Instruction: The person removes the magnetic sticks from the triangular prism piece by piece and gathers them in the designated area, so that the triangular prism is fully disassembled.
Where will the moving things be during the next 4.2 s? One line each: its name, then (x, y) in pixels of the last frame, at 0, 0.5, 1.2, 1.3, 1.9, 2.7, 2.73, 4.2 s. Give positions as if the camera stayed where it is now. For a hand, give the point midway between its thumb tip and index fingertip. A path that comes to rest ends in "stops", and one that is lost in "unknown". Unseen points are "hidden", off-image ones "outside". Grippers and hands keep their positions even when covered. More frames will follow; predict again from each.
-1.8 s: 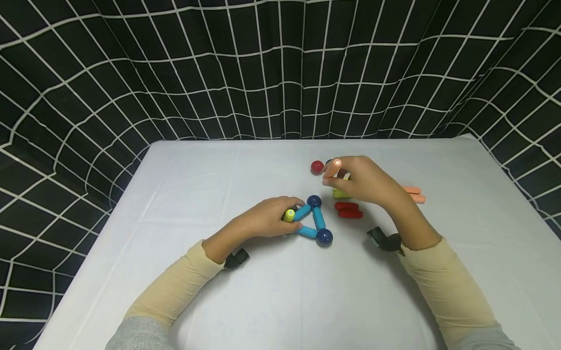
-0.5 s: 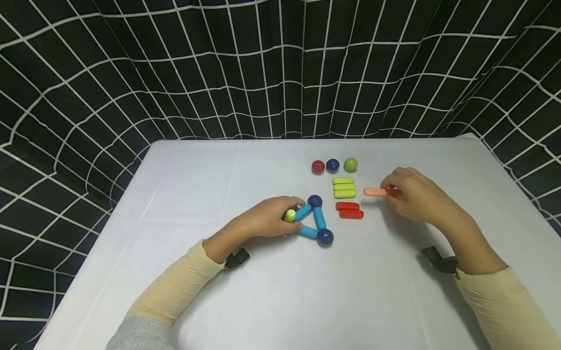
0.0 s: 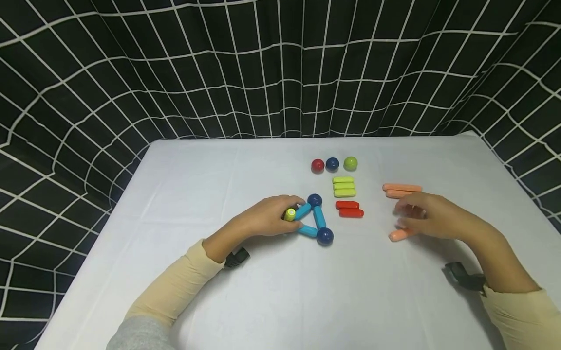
long orange magnetic stick: (405, 233) (407, 223) (404, 204) (403, 203) (402, 201) (409, 203) stops
right hand: (400, 221) (412, 228) (413, 208) (413, 207) (409, 205) (306, 213) (303, 215) (298, 224)

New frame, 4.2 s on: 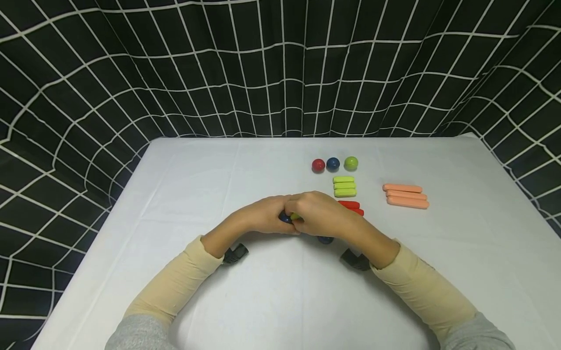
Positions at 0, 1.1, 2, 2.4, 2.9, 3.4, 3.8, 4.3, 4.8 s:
short lime-green magnetic stick: (295, 216) (303, 205) (339, 188) (344, 194) stops
dark blue magnetic ball: (325, 239) (325, 239) (325, 239) (325, 239) (325, 239) (327, 235) (325, 225) (320, 225) (317, 227)
dark blue magnetic ball: (315, 201) (315, 201) (315, 201) (315, 201) (315, 201) (313, 200) (301, 197) stops
short light blue magnetic stick: (320, 216) (320, 216) (320, 216) (320, 216) (320, 216) (320, 217) (312, 210) (309, 212) (309, 213)
short light blue magnetic stick: (303, 211) (303, 211) (303, 211) (303, 211) (303, 211) (302, 212) (294, 210) (292, 214) (291, 214)
right hand: (299, 224) (303, 212) (344, 191) (351, 195) (355, 197) (354, 197) (337, 212) (320, 232) (318, 231)

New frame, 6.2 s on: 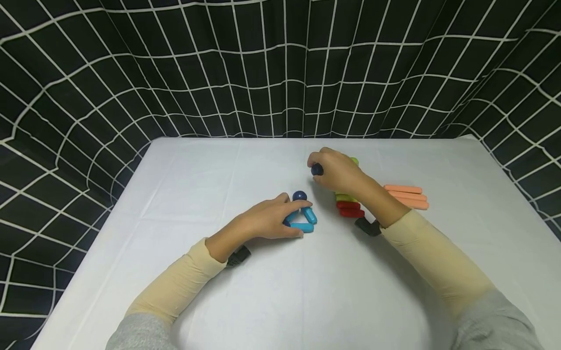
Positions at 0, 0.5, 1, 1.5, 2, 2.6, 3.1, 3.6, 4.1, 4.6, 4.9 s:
dark blue magnetic ball: (317, 169) (307, 166) stops
left hand: (312, 221) (312, 220) (312, 220) (312, 220) (312, 220) (310, 210) stops
right hand: (318, 172) (308, 167) (308, 169) (307, 170) (306, 170) (313, 171) (313, 212) stops

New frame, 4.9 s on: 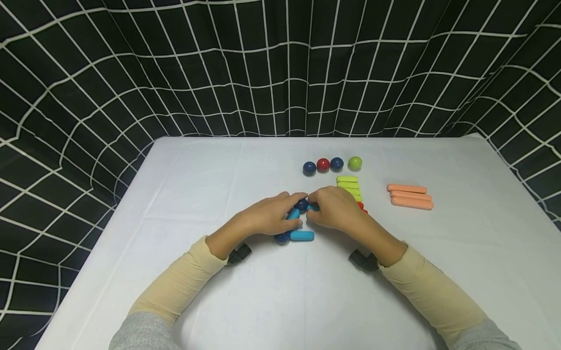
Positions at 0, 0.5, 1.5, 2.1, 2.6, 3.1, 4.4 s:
dark blue magnetic ball: (302, 205) (300, 206) (301, 205) (301, 206) (300, 205) (301, 205) (313, 226)
short light blue magnetic stick: (314, 207) (317, 211) (342, 229) (351, 227) (354, 227) (355, 221) hidden
short light blue magnetic stick: (302, 235) (299, 236) (298, 237) (298, 236) (298, 236) (298, 236) (284, 242)
left hand: (311, 210) (310, 209) (310, 210) (310, 210) (309, 209) (309, 210) (310, 226)
right hand: (315, 208) (317, 215) (343, 235) (352, 231) (368, 231) (369, 225) (327, 227)

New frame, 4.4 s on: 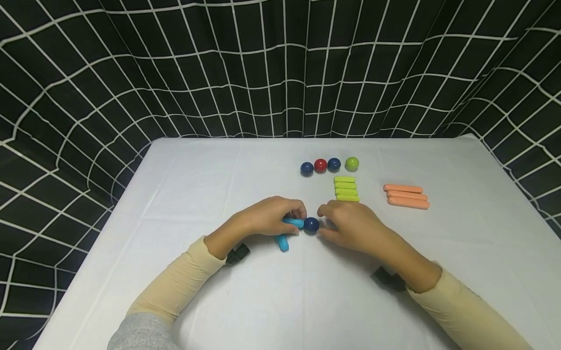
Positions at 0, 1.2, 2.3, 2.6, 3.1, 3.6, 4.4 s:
dark blue magnetic ball: (311, 226) (314, 224) (295, 171) stops
short light blue magnetic stick: (282, 242) (277, 240) (276, 241) (276, 242) (277, 242) (276, 241) (267, 236)
left hand: (307, 226) (303, 230) (302, 231) (302, 232) (303, 231) (297, 227) (286, 220)
right hand: (325, 227) (317, 226) (298, 172) (297, 172) (296, 172) (298, 168) (291, 230)

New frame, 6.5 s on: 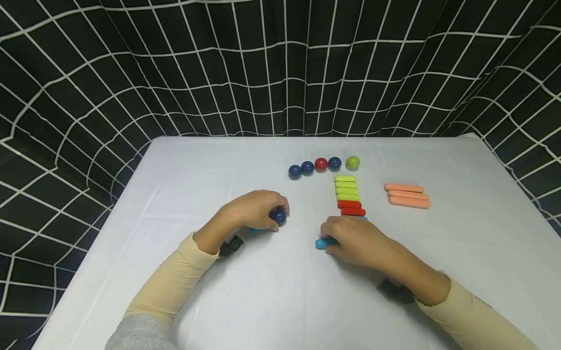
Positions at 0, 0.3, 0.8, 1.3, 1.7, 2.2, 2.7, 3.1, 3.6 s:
dark blue magnetic ball: (278, 216) (278, 216) (278, 215) (279, 216) (279, 216) (279, 216) (286, 220) (297, 227) (294, 218)
short light blue magnetic stick: (325, 243) (342, 245) (355, 235) (353, 228) (352, 227) (351, 227) (358, 227) (364, 228) (364, 228)
short light blue magnetic stick: (258, 230) (258, 231) (258, 231) (257, 231) (258, 230) (260, 231) (272, 224) (282, 226) (304, 241)
left hand: (288, 223) (288, 224) (288, 224) (288, 224) (288, 224) (290, 223) (275, 231) (287, 231) (284, 230)
right hand: (330, 250) (349, 253) (364, 241) (362, 235) (362, 233) (358, 237) (331, 233) (305, 230) (304, 228)

